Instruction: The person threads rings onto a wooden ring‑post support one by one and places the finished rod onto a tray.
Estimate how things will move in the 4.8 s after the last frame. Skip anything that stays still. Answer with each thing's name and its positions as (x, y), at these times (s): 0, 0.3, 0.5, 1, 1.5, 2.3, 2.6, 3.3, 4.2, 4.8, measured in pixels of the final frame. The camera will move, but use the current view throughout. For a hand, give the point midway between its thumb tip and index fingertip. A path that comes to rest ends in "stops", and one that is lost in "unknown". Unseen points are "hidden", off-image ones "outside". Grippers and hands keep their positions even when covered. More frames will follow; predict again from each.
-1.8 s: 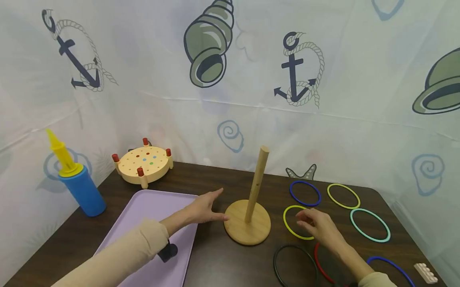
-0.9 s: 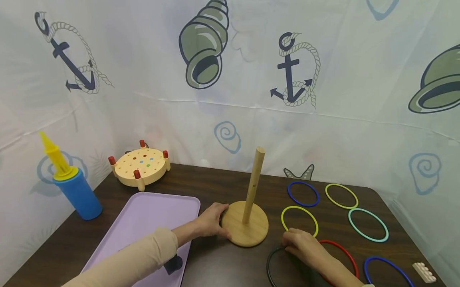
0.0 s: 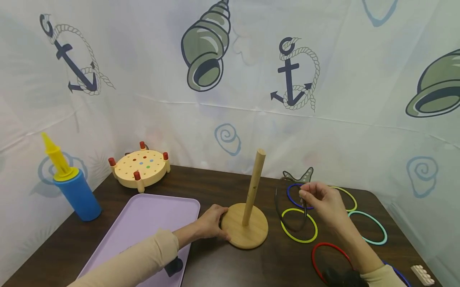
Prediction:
black ring: (291, 207) (277, 173) (268, 166) (251, 213) (245, 222) stops
red ring: (334, 266) (334, 266) (334, 266) (334, 266) (334, 266) (334, 266) (334, 266) (334, 266) (332, 266) (320, 266)
right hand: (293, 192) (284, 163) (274, 159) (257, 201) (252, 210) (250, 212) (253, 211) (313, 228) (318, 245) (313, 244)

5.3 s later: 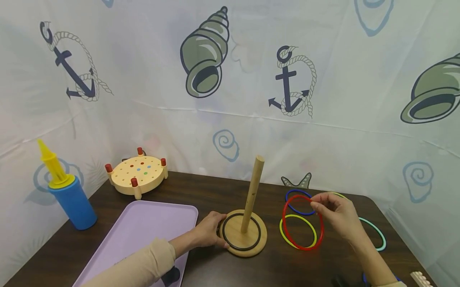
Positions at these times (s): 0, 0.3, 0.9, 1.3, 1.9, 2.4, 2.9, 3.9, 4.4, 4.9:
red ring: (303, 222) (293, 195) (257, 180) (248, 216) (242, 229) stops
right hand: (305, 203) (298, 177) (264, 165) (252, 201) (247, 213) (246, 215) (246, 216) (317, 222) (365, 251) (366, 261)

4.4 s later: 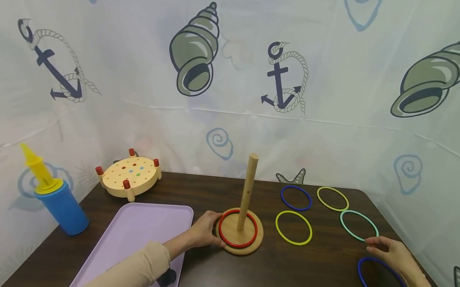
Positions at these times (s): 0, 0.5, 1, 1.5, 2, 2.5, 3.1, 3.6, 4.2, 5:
blue ring: (382, 277) (382, 277) (358, 272) (340, 265) (314, 230) (278, 180) (250, 186) (240, 224) (238, 227) (238, 228)
right hand: (358, 244) (359, 254) (352, 254) (339, 247) (318, 211) (286, 162) (257, 170) (246, 207) (242, 212) (242, 213)

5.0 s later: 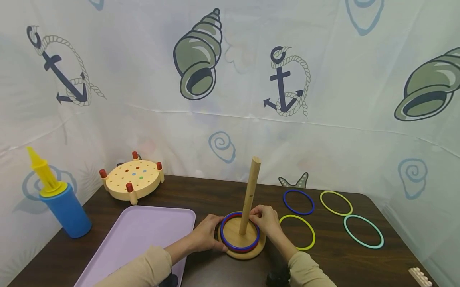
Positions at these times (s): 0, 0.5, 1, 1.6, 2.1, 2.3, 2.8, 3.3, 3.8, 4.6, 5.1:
yellow ring: (297, 233) (297, 233) (297, 233) (297, 233) (298, 235) (297, 233) (294, 211) (286, 189) (260, 178) (245, 224) (241, 229)
right hand: (244, 217) (259, 212) (300, 217) (303, 225) (303, 225) (303, 222) (300, 200) (293, 176) (269, 163) (250, 208) (245, 214)

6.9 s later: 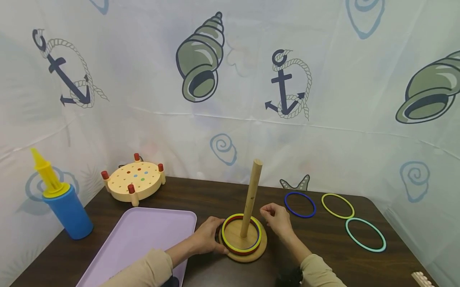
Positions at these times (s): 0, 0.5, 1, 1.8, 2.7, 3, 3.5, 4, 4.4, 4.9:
blue ring: (300, 205) (300, 205) (300, 205) (299, 204) (300, 211) (298, 205) (293, 178) (274, 171) (262, 181) (251, 209)
right hand: (255, 211) (288, 205) (309, 209) (308, 209) (309, 212) (306, 206) (298, 180) (280, 167) (269, 174) (259, 198)

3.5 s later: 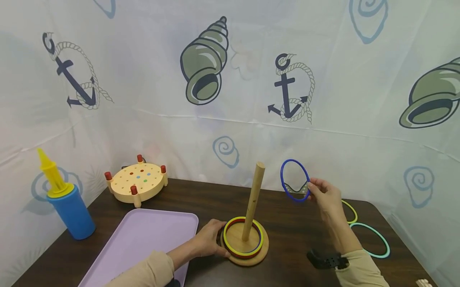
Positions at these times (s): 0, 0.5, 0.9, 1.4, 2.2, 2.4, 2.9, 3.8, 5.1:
blue ring: (295, 181) (277, 173) (265, 183) (253, 212) (243, 232) stops
right hand: (300, 183) (282, 170) (272, 177) (261, 201) (250, 219) (250, 220) (250, 222) (293, 215) (383, 245)

